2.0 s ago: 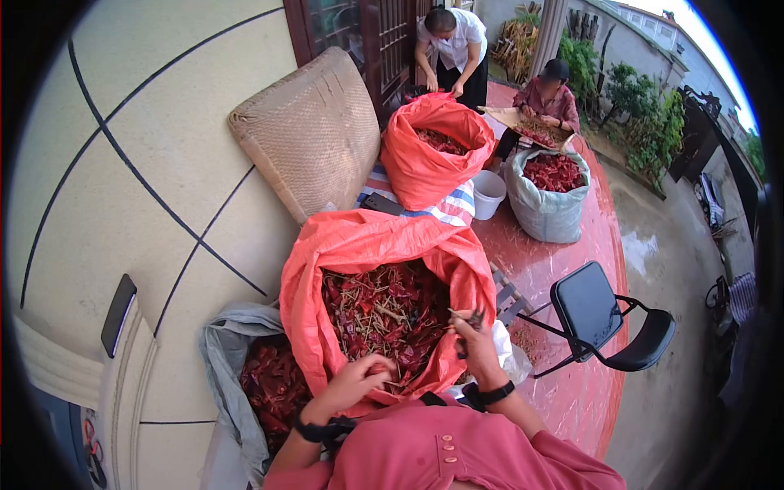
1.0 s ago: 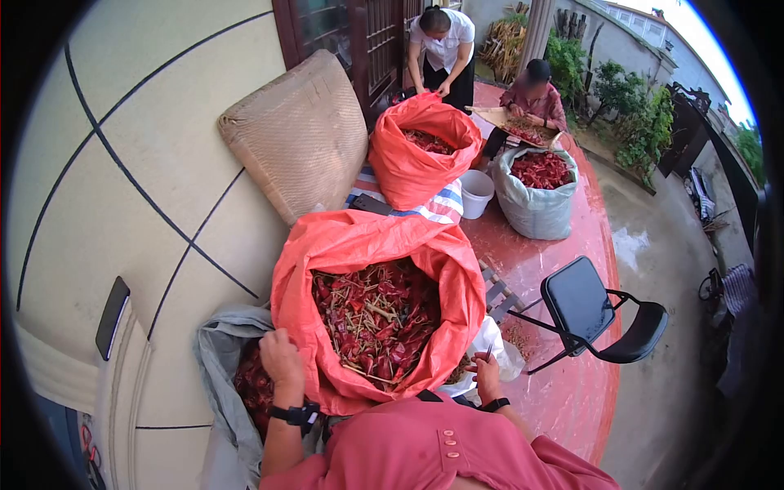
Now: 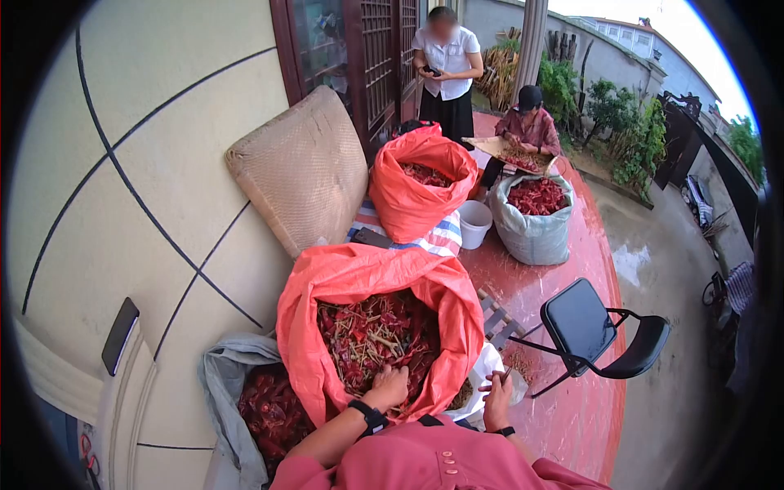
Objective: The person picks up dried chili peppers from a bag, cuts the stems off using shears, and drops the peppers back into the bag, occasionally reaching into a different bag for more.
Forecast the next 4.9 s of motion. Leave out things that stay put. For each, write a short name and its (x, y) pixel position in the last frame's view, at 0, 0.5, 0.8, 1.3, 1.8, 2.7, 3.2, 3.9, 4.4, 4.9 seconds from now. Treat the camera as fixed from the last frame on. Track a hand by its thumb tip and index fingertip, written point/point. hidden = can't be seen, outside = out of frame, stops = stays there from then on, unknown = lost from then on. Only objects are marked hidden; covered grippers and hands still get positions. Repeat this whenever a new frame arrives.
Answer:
small metal shears: (503, 377) (467, 360) (432, 349) (420, 348) (433, 347) (412, 354) (406, 350) hidden hidden hidden
broad dried red chili: hidden (397, 354) (386, 333) (388, 336) (371, 341) (378, 357) (383, 363) hidden hidden hidden
left hand: (402, 384)/(401, 376) (391, 363)/(381, 357) (383, 348)/(376, 342) (382, 349)/(382, 349) (361, 346)/(362, 349) (379, 361)/(376, 346) (396, 368)/(389, 352) (402, 383)/(396, 382) (383, 375)/(382, 364) (403, 385)/(403, 376)
right hand: (497, 375)/(494, 373) (457, 358)/(453, 357) (415, 355)/(414, 352) (398, 355)/(403, 349) (416, 347)/(416, 349) (393, 362)/(394, 354) (390, 356)/(394, 358) (409, 348)/(411, 357) (476, 382)/(476, 377) (486, 383)/(485, 381)

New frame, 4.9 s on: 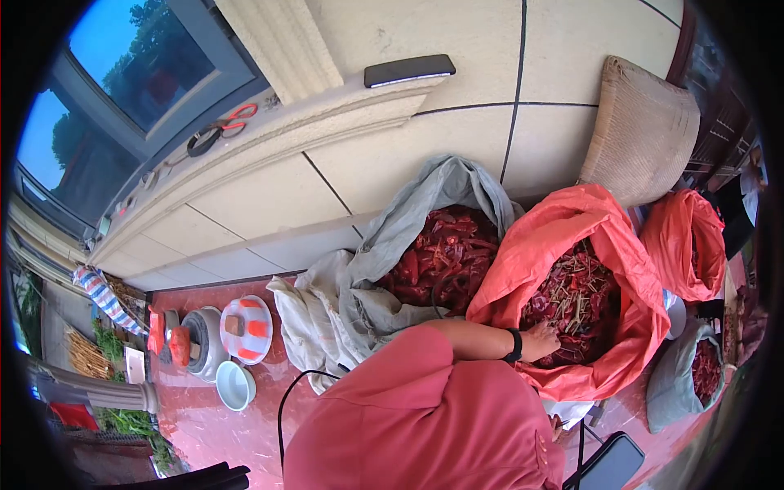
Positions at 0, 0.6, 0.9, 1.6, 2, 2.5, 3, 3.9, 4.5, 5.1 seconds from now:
small metal shears: hidden (592, 416) (592, 363) (568, 419) (585, 401) (593, 368) (586, 364) (588, 355) (614, 374) (596, 390)
thin dry chili stalk: hidden (561, 326) (579, 336) (574, 405) hidden hidden hidden hidden hidden hidden
dried red chili: hidden hidden hidden (558, 334) (573, 340) (589, 343) (587, 338) (574, 340) (579, 331) (585, 328)
left hand: (545, 350)/(551, 346) (571, 316)/(575, 308) (589, 318)/(592, 316) (540, 335)/(548, 329) (567, 334)/(569, 328) (566, 303)/(571, 298) (585, 354)/(597, 336) (572, 353)/(581, 338) (578, 342)/(591, 331) (588, 314)/(595, 314)
right hand: (553, 420)/(554, 417) (592, 407)/(591, 404) (585, 353)/(585, 352) (569, 412)/(566, 412) (582, 391)/(582, 388) (589, 359)/(588, 355) (582, 359)/(575, 356) (585, 342)/(588, 343) (612, 361)/(608, 361) (586, 381)/(593, 373)

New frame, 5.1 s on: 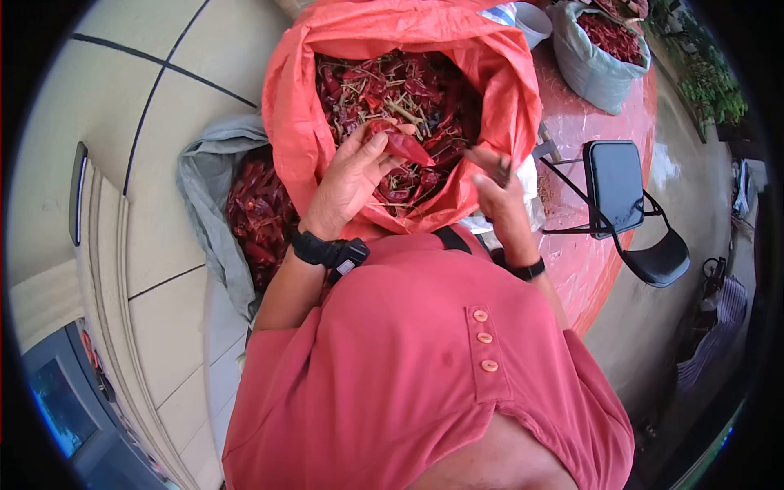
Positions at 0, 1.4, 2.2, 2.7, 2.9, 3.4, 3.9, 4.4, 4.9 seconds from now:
small metal shears: (503, 170) (579, 154) (518, 204) (472, 171) (471, 177) (530, 165) (518, 200) (450, 154) (489, 129)
dried red chili: hidden hidden hidden (423, 178) (433, 195) (415, 170) (346, 172) hidden hidden
left hand: (382, 133)/(396, 119) (375, 193)/(380, 182) (424, 178)/(417, 164) (438, 184)/(435, 168) (435, 167)/(448, 174) (426, 185)/(438, 153) (347, 182)/(360, 142) (265, 191)/(257, 161) (410, 151)/(434, 121)
right hand: (478, 177)/(481, 157) (565, 146)/(549, 156) (511, 194)/(515, 193) (442, 175)/(441, 169) (444, 180)/(441, 176) (507, 156)/(502, 148) (505, 194)/(507, 184) (456, 159)/(455, 148) (471, 122)/(471, 126)

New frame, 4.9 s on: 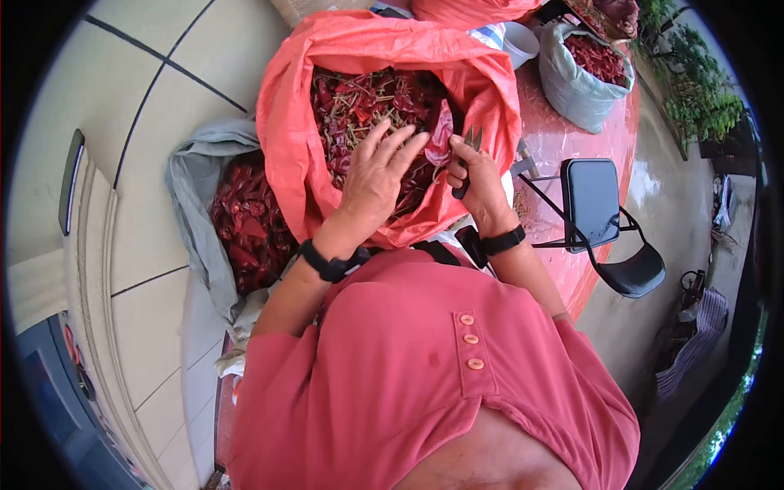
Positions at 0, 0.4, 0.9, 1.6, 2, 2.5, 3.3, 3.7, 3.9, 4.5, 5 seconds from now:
small metal shears: (470, 147) (476, 160) (456, 181) (477, 180) (495, 190) hidden hidden hidden hidden (462, 171) (477, 174)
pale red dried chili: (440, 134) (443, 164) (425, 192) (448, 199) hidden hidden hidden hidden hidden hidden hidden
dried red chili: hidden hidden hidden hidden hidden hidden hidden hidden hidden (400, 178) (332, 175)
left hand: (397, 164)/(421, 138) (444, 176)/(446, 154) (430, 191)/(425, 193) (453, 210)/(457, 198) (344, 228)/(341, 202) (263, 231)/(252, 221) (395, 180)/(391, 177) (399, 181)/(398, 166) (434, 178)/(424, 167) (405, 182)/(395, 168) (331, 183)/(326, 157)
right hand: (454, 139)/(454, 143) (457, 156)/(447, 156) (433, 191)/(434, 186) (468, 155)/(461, 163) (482, 191)/(486, 189) (472, 210)/(473, 210) (464, 166)/(468, 167) (485, 196)/(489, 198) (438, 172)/(431, 169) (431, 183)/(416, 170) (472, 186)/(478, 177)

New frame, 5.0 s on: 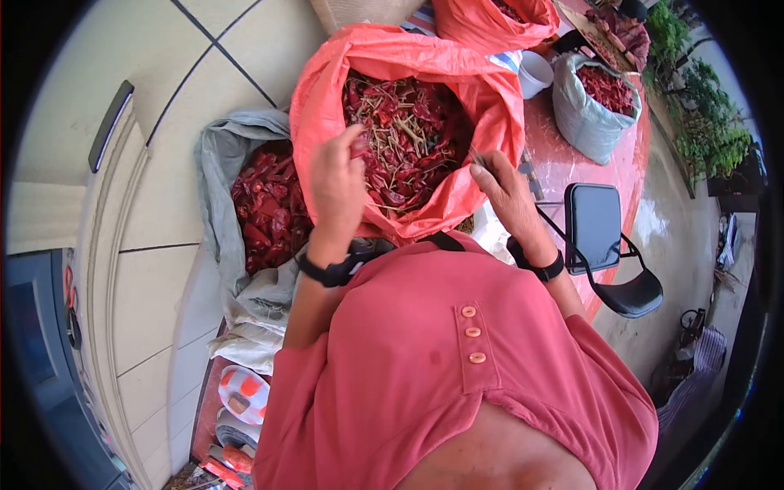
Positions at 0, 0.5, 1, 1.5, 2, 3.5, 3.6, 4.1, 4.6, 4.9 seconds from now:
small metal shears: (479, 162) (483, 225) (496, 232) (464, 177) (458, 198) hidden hidden (489, 210) (459, 155) (455, 161)
flat dark red chili: hidden hidden hidden hidden hidden hidden hidden hidden (406, 130) (421, 159)
left hand: (356, 153)/(357, 129) (371, 177)/(374, 164) (394, 190)/(390, 185) (424, 187)/(424, 178) (445, 200)/(435, 195) (378, 176)/(381, 172) (376, 177)/(379, 173) (376, 157)/(376, 151) (389, 138)/(399, 137) (404, 153)/(416, 152)
right hand: (474, 169)/(481, 166) (470, 229)/(475, 220) (485, 237)/(493, 225) (442, 184)/(437, 175) (450, 186)/(452, 184) (472, 233)/(475, 229) (476, 231)/(477, 228) (480, 211)/(476, 208) (432, 164)/(435, 146) (435, 164)/(432, 149)

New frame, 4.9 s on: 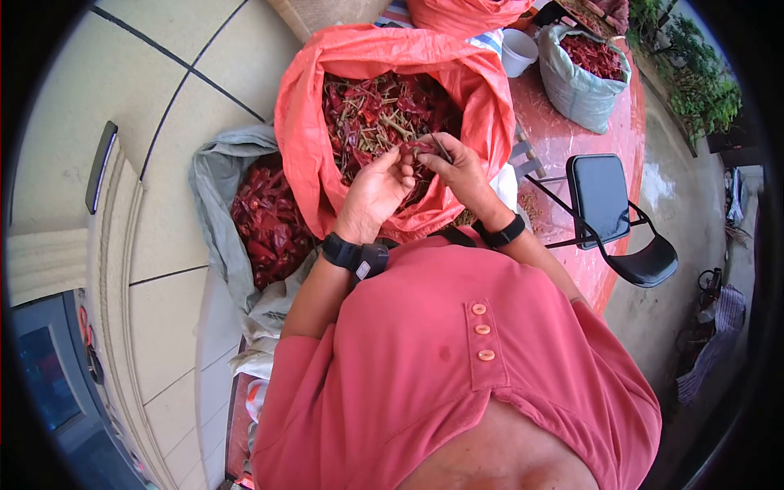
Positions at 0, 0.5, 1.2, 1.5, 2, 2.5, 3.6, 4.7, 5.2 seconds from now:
small metal shears: (442, 151) (457, 144) (453, 159) (451, 155) (443, 175) (497, 160) (482, 179) (439, 145) (430, 152)
flat dark red chili: (408, 153) (413, 154) (418, 174) (416, 172) (411, 184) (363, 187) hidden hidden hidden
left hand: (390, 150)/(402, 147) (414, 158)/(415, 142) (423, 168)/(427, 174) (418, 176)/(423, 176) (417, 186)/(428, 187) (366, 192)/(373, 190) (383, 160)/(382, 152) (391, 155)/(386, 152) (373, 160)/(373, 160)
right hand: (422, 156)/(417, 141) (431, 154)/(428, 142) (425, 159)/(430, 158) (432, 154)/(432, 159) (418, 171)/(420, 174) (483, 156)/(481, 170) (469, 186)/(465, 184) (413, 151)/(414, 150) (416, 156)/(410, 158)

